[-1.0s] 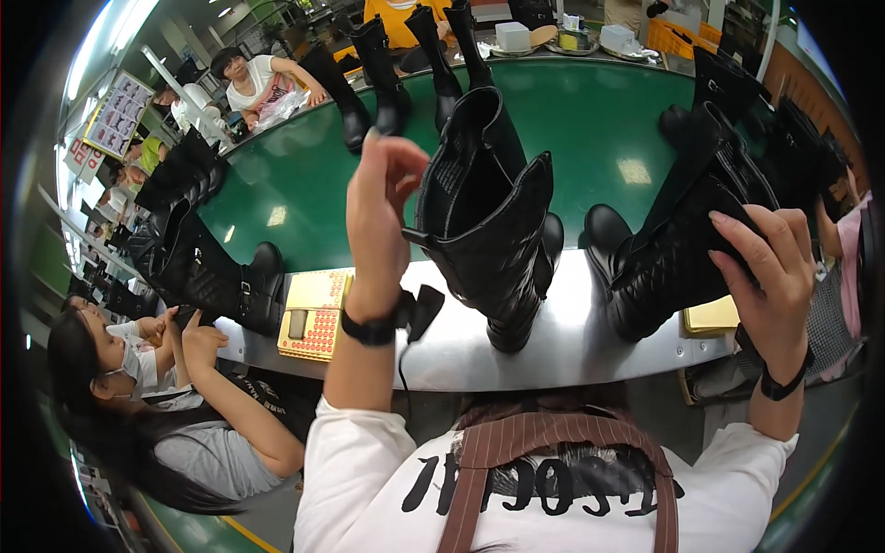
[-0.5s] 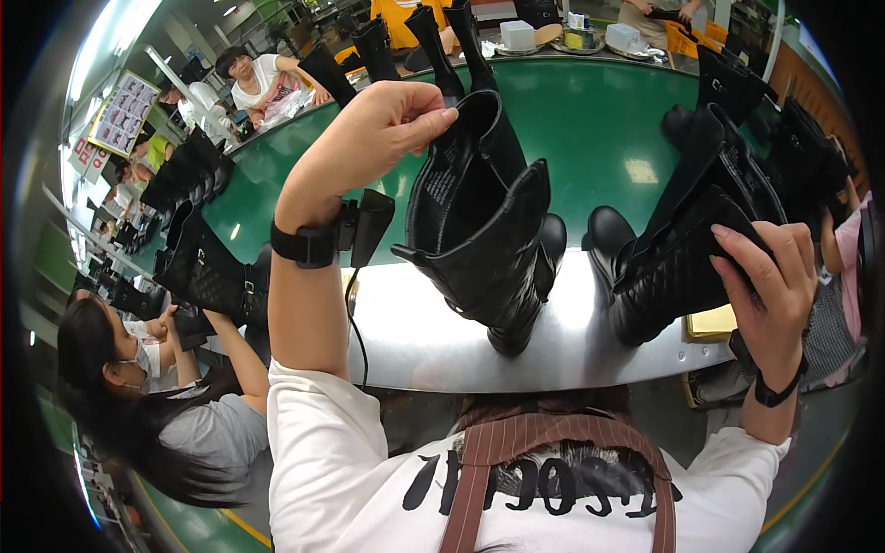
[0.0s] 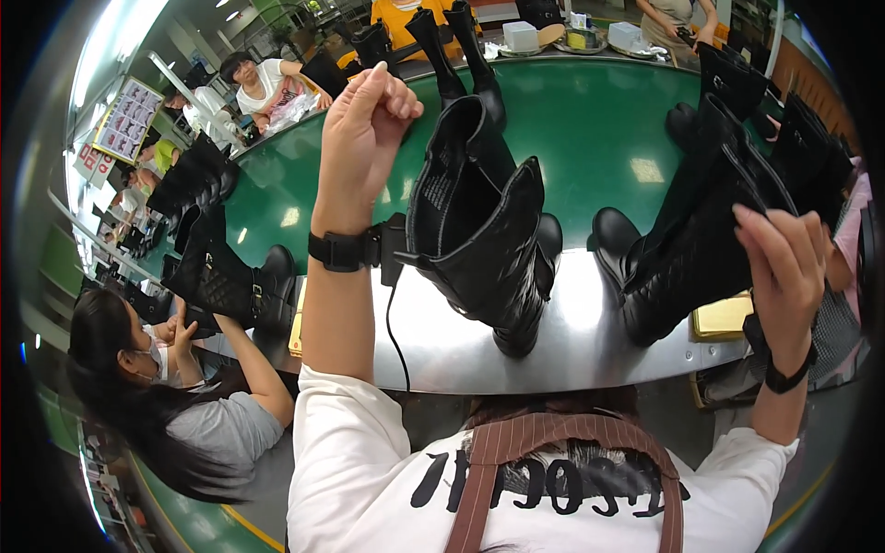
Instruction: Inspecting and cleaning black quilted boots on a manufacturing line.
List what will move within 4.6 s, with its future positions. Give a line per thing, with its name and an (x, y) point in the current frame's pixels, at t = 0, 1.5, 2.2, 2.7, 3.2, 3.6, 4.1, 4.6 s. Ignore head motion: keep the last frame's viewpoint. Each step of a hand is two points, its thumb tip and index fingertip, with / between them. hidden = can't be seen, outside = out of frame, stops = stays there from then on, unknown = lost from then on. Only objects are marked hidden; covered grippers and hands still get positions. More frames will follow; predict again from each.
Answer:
black quilted tall boot: (491, 252) (520, 292) (468, 266) (452, 262) (435, 266) (457, 252) (519, 256) (523, 254)
left hand: (372, 72)/(382, 100) (431, 469)/(467, 468) (481, 322)/(350, 315) (523, 353)/(509, 330) (516, 346)/(504, 321) (513, 350)/(479, 301) (488, 247)/(419, 180) (495, 220)/(431, 216)
right hand: (752, 229)/(749, 213) (569, 232)/(585, 274) (564, 312)/(565, 296) (536, 324)/(542, 344) (540, 308)/(544, 335) (536, 285)/(535, 313) (550, 199)/(560, 138) (556, 200)/(562, 136)

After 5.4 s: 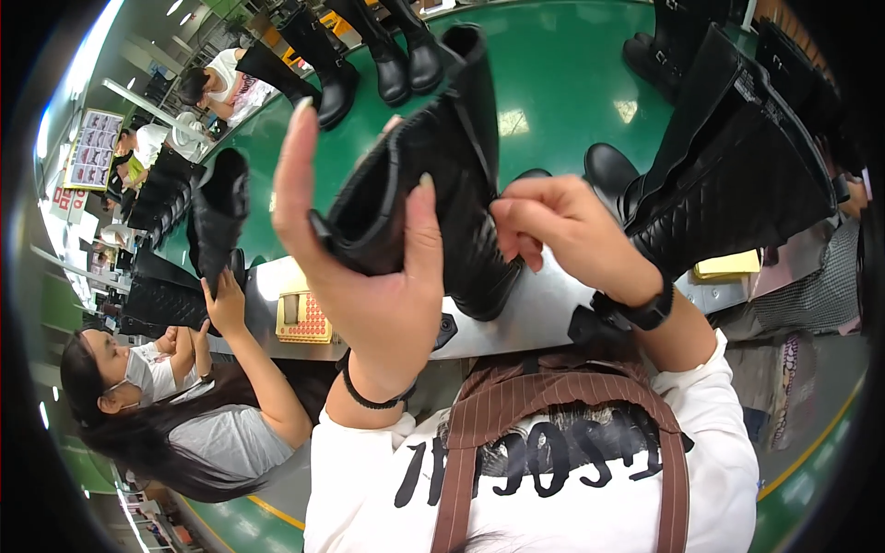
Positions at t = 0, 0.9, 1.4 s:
black quilted tall boot: (449, 200) (452, 205) (364, 228)
left hand: (429, 186)/(300, 127) (512, 276)/(492, 253) (450, 277)/(412, 257)
right hand: (494, 207)/(509, 247) (504, 96)/(516, 186) (756, 229)/(791, 168)

